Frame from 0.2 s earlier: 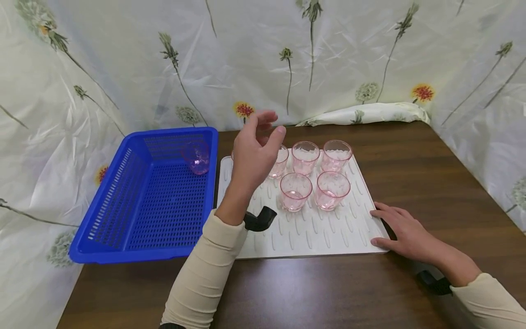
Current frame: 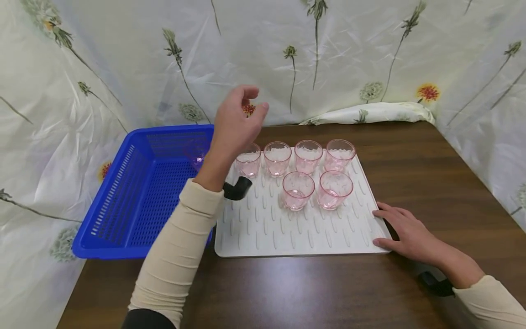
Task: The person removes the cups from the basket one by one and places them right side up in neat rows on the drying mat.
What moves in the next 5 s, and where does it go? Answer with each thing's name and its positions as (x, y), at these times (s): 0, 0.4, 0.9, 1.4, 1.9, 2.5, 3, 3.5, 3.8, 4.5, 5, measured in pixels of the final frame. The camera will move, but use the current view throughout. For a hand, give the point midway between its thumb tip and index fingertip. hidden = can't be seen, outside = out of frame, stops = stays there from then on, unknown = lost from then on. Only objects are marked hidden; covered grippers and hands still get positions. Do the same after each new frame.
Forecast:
pink transparent cup: (196, 155) (196, 155) (196, 155) (196, 155) (200, 155) (200, 155) (197, 153) (188, 150) (184, 147) (199, 119) (245, 118)
left hand: (272, 102) (220, 111) (181, 135) (196, 149) (211, 149) (211, 150) (208, 147) (199, 143) (194, 139) (209, 112) (254, 110)

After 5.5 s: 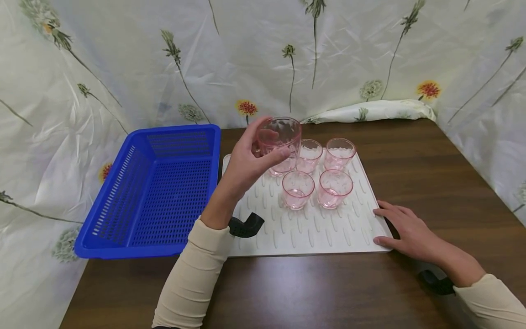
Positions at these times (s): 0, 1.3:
pink transparent cup: (279, 144) (262, 188)
left hand: (289, 135) (272, 182)

